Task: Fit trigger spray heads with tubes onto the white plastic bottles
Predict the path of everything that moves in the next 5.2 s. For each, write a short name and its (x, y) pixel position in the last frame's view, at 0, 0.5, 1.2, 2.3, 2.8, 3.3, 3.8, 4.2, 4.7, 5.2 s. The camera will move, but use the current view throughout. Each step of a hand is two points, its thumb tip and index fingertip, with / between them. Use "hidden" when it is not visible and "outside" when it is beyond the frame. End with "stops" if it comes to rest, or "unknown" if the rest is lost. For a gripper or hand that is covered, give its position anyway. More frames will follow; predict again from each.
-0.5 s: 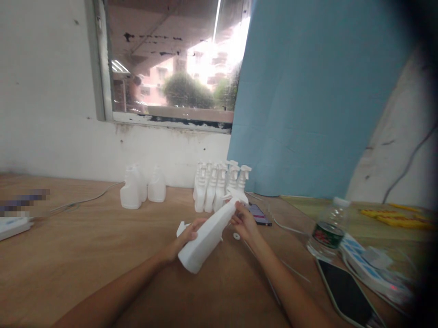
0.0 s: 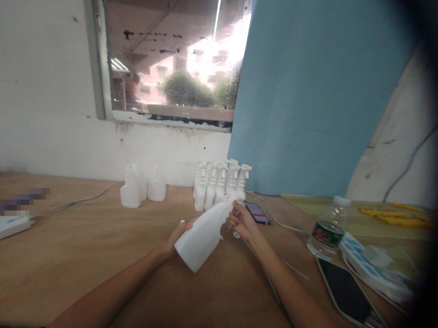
white plastic bottle: (202, 237) (179, 212) (158, 189) (151, 190) stops
white trigger spray head: (235, 198) (273, 180) (276, 204) (274, 230) (220, 273) (216, 269) (197, 239) (177, 217) (176, 222) (176, 223)
small metal pick tool: hidden hidden hidden hidden hidden (266, 254) (237, 229) (213, 209) (202, 234) (200, 238)
thin clear dip tube: hidden (242, 183) (301, 261) (287, 267) (262, 247) stops
right hand: (235, 201)/(237, 211) (275, 182)/(271, 181) (274, 206)/(279, 213) (278, 231)/(283, 219) (248, 294)/(229, 267) (257, 255)/(271, 255) unknown

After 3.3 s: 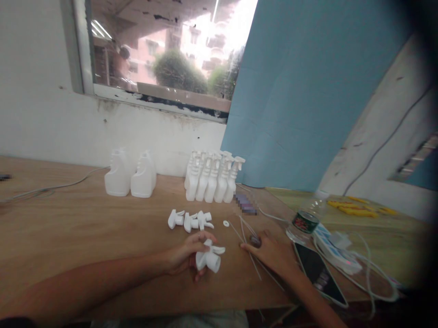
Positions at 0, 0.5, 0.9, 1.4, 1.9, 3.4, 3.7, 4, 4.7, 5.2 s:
white trigger spray head: (209, 257) (191, 229) (171, 207) (169, 211) (169, 213) (170, 217) (170, 215) (166, 206) (162, 210) (162, 212)
small metal pick tool: (254, 241) (230, 219) (209, 199) (196, 224) (195, 228) (195, 235) (192, 241) (199, 229) (244, 210) (238, 210)
small white ring gasket: hidden hidden hidden hidden hidden hidden hidden (188, 213) (234, 220) (230, 219)
left hand: (209, 249)/(214, 241) (189, 223)/(193, 209) (170, 204)/(174, 197) (174, 203)/(170, 205) (174, 204)/(169, 206) (177, 212)/(174, 214) (176, 207)/(173, 214) (173, 202)/(168, 202) (168, 206)/(165, 203) (167, 206)/(163, 207)

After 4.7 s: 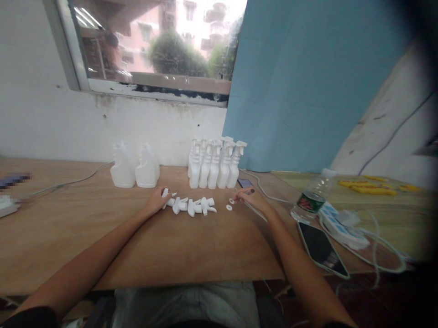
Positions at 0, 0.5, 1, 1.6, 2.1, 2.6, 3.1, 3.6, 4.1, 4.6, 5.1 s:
small metal pick tool: (246, 193) (241, 194) (239, 198) (239, 198) (238, 199) (238, 199) (238, 190) (240, 186) stops

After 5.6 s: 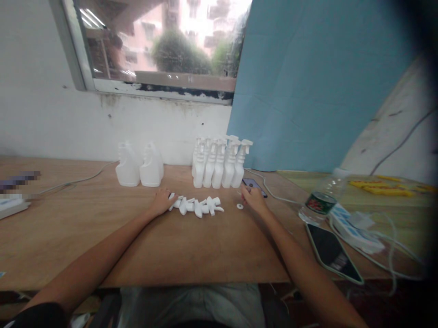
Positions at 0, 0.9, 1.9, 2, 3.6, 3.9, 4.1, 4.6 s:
white plastic bottle: (198, 173) (198, 173) (198, 173) (198, 173) (190, 165) (192, 167) (187, 174) (181, 178)
white trigger spray head: (202, 145) (202, 145) (202, 145) (202, 145) (200, 138) (214, 134) (213, 140) (205, 144)
small metal pick tool: (246, 186) (250, 188) (246, 186) (246, 184) (257, 175) (224, 147) (222, 146) (218, 158)
left hand: (177, 195)/(173, 198) (177, 195)/(172, 198) (177, 195)/(173, 197) (177, 195)/(174, 197) (195, 162)/(191, 153) (196, 160)/(199, 151) (195, 164)/(198, 161) (192, 177)/(198, 166)
right hand: (241, 186)/(242, 198) (245, 184)/(245, 196) (243, 185)/(244, 198) (243, 185)/(245, 198) (252, 167)/(242, 176) (215, 148)/(217, 141) (209, 144)/(210, 146) (203, 157)/(201, 147)

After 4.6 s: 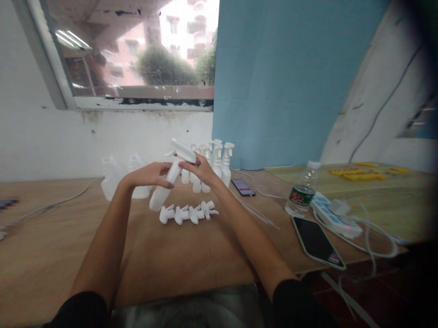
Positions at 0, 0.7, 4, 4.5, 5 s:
white plastic bottle: (164, 187) (142, 188) (103, 189) stops
white trigger spray head: (182, 151) (184, 152) hidden (229, 173) (203, 186)
small metal pick tool: (196, 163) (199, 158) hidden (236, 181) (217, 185)
left hand: (173, 184)/(180, 172) (152, 181)/(164, 173) unknown

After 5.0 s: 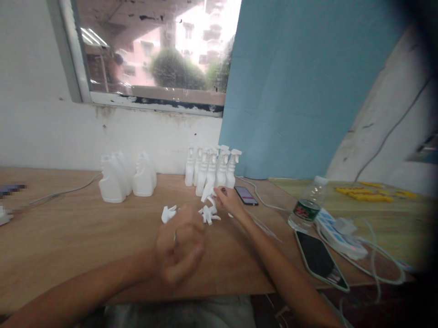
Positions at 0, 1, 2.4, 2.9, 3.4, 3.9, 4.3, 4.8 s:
white trigger spray head: (208, 191) (170, 206) (171, 216) (169, 216) (170, 216) (168, 205) (160, 202) (150, 211)
small metal pick tool: (223, 191) (204, 206) (203, 222) (197, 225) (189, 233) (193, 228) (233, 199) (240, 197)
small white ring gasket: hidden hidden hidden hidden hidden hidden (213, 198) (232, 212)
left hand: (186, 211)/(188, 208) (171, 195)/(172, 204) (181, 207)/(178, 214) (175, 199)/(173, 213) (175, 201)/(173, 210) (174, 198)/(171, 204) (163, 192)/(162, 199) (157, 200)/(150, 206)
right hand: (215, 188)/(219, 199) (200, 203)/(194, 202) (192, 220)/(193, 227) (191, 222)/(186, 222) (183, 231)/(172, 219) (187, 223)/(177, 220) (223, 191)/(216, 196) (232, 190)/(232, 205)

